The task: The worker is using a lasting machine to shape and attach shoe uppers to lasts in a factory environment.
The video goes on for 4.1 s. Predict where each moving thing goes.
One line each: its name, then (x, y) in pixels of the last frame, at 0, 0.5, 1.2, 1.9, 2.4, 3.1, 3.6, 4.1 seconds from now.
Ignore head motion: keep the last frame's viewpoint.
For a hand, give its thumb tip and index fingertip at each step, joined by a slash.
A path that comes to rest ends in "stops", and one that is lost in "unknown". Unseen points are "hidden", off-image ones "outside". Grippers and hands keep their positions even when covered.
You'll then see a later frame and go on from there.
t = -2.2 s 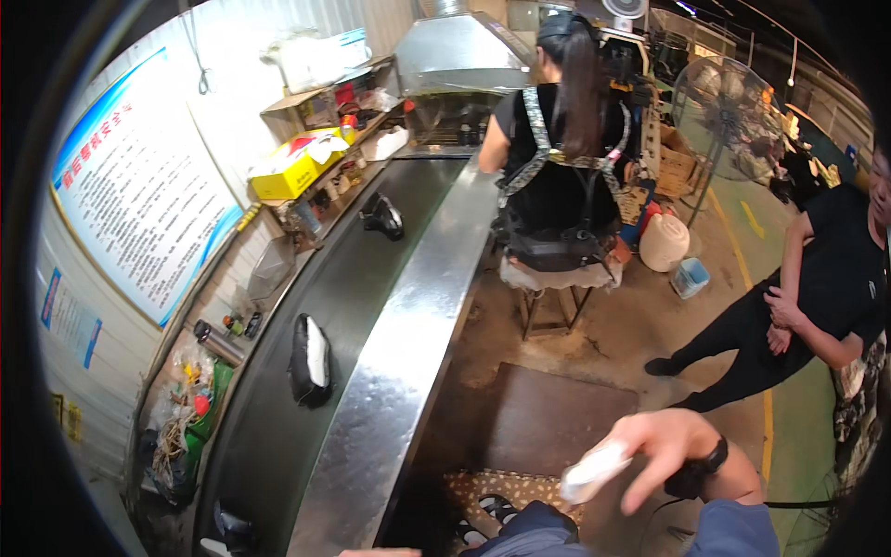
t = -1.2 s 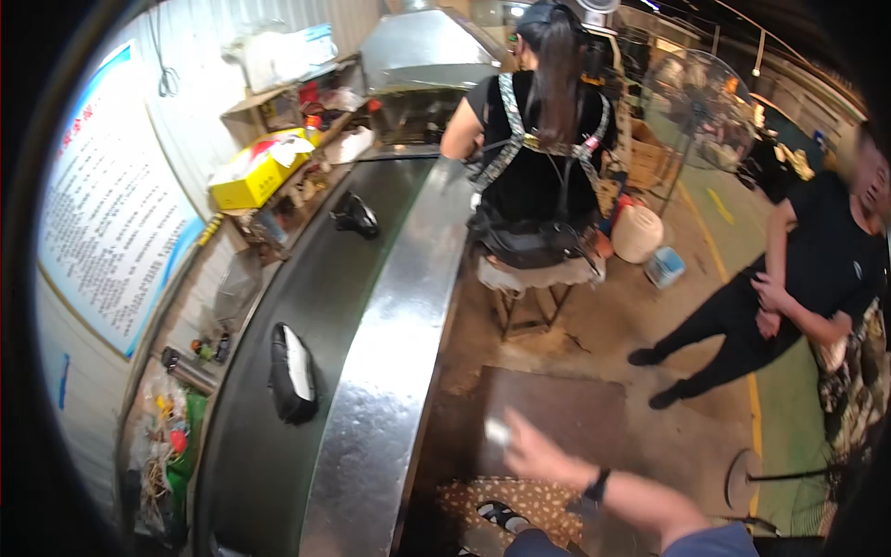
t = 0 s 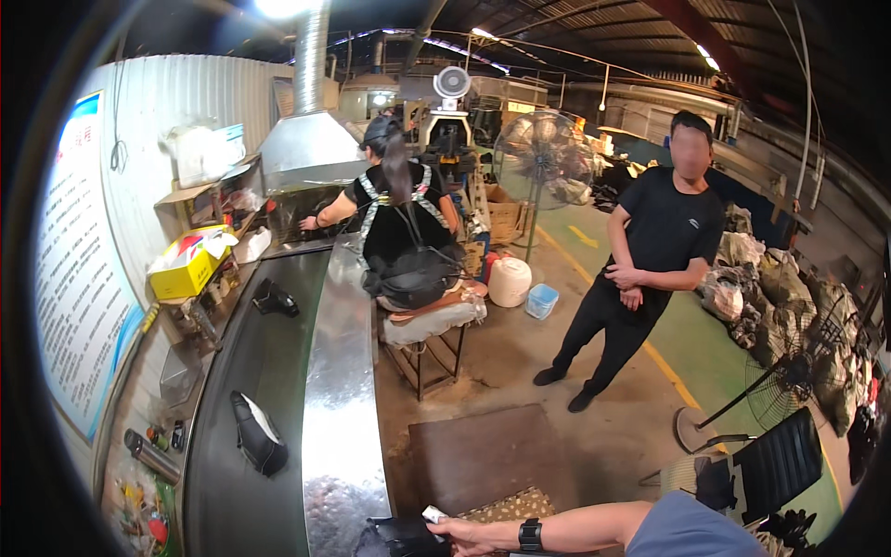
black leather shoe upper: (400, 538) (385, 532) (379, 504) outside outside outside hidden hidden
right hand: (431, 531)/(425, 535) (416, 525)/(407, 523) (435, 470)/(423, 482) outside/(386, 545) outside outside unknown

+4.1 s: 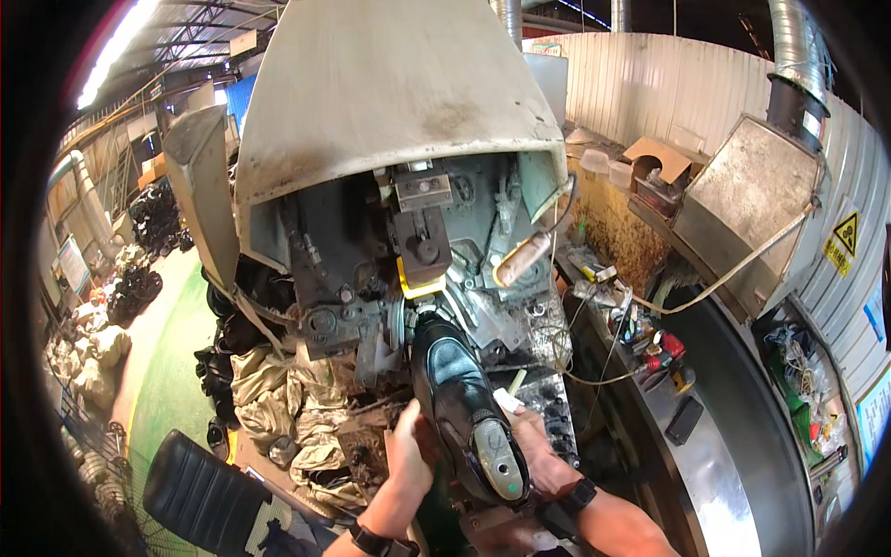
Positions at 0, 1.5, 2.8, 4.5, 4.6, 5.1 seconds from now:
left hand: (412, 402)/(430, 403) (419, 395)/(434, 393) (372, 494)/(367, 493) (494, 372)/(467, 338) (511, 369)/(487, 335) (663, 383)/(662, 349)
right hand: (495, 406)/(489, 402) (481, 381)/(475, 379) (585, 417)/(583, 414) outside outside outside

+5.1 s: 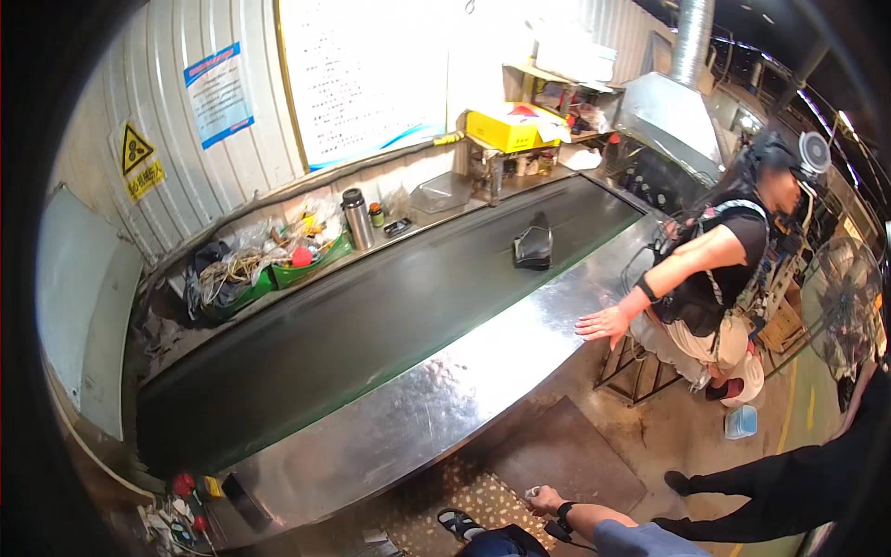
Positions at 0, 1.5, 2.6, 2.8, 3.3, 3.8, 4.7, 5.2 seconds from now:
black leather shoe upper: hidden hidden outside outside (459, 284) (494, 252) stops
green shoe last: hidden hidden outside (386, 548) (481, 288) (496, 268) stops

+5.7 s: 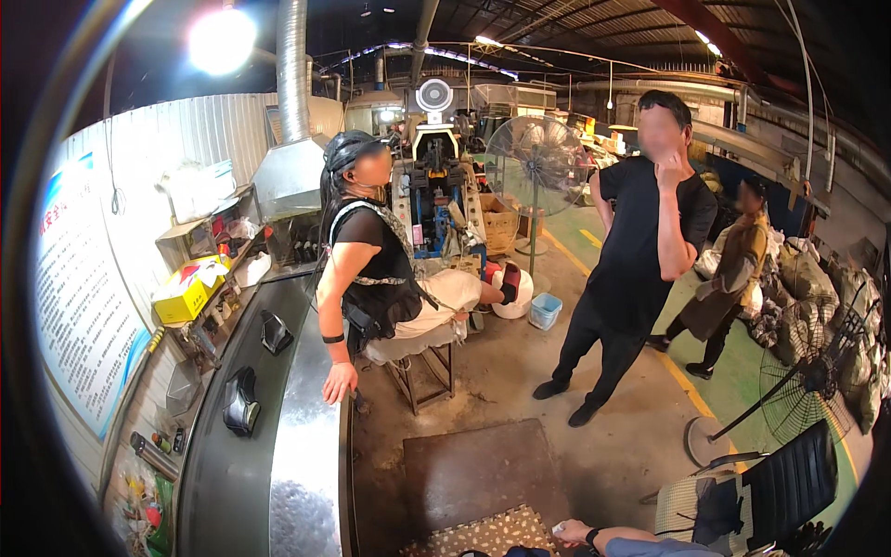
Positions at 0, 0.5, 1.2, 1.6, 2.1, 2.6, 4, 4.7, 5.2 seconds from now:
left hand: outside outside outside outside outside outside outside outside (429, 556)/(428, 551)
right hand: (552, 538)/(556, 541) (547, 538)/(545, 537) (545, 534)/(551, 537) (541, 531)/(546, 534) (545, 536)/(546, 535) (549, 535)/(554, 536) (536, 525)/(538, 525) (427, 485)/(423, 488) (319, 497)/(312, 494)

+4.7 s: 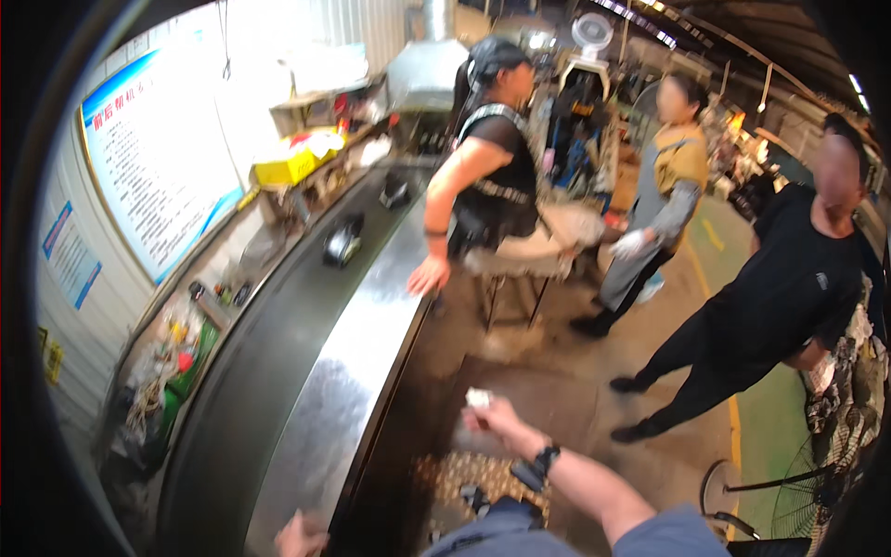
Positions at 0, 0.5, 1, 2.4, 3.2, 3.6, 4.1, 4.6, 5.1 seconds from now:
left hand: (328, 532)/(302, 512) (446, 484)/(447, 477) (440, 480)/(441, 481) (436, 481)/(434, 478) (285, 436)/(284, 436) (278, 440)/(275, 439) (286, 447)/(286, 450) (284, 448)/(282, 451) (272, 460)/(270, 461)
right hand: (476, 407)/(471, 409) (365, 383)/(359, 378) (362, 401)/(365, 400) (339, 417)/(347, 418) (349, 525)/(355, 485) outside/(340, 525) (326, 550)/(328, 519) (330, 547)/(330, 515) outside

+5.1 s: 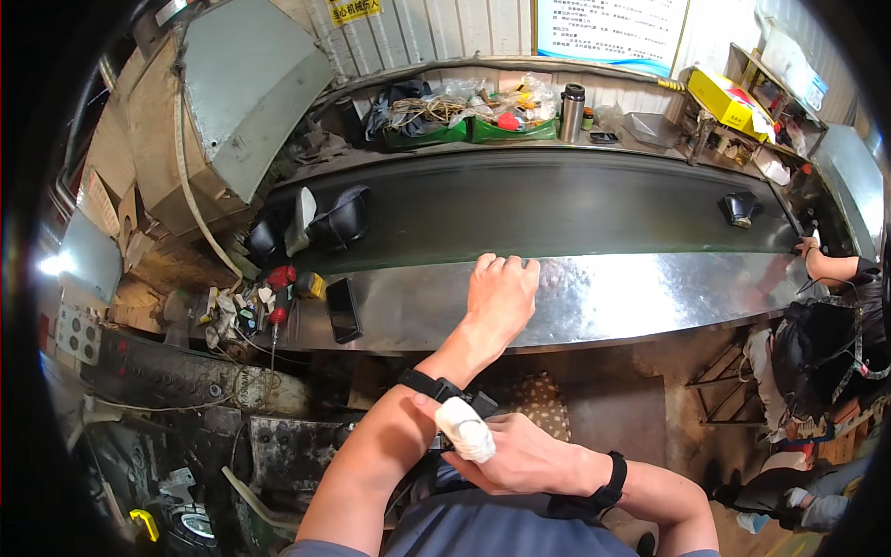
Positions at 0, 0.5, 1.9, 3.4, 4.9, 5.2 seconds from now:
left hand: (526, 280)/(523, 278) (557, 278)/(547, 266) (606, 269)/(596, 270) (594, 265)/(583, 263) (611, 453)/(602, 395) (622, 429)/(604, 378)
right hand: (459, 462)/(433, 420) (480, 487)/(453, 455) (486, 515)/(410, 513) (494, 512)/(422, 511) (629, 269)/(631, 256) (622, 274)/(632, 252)

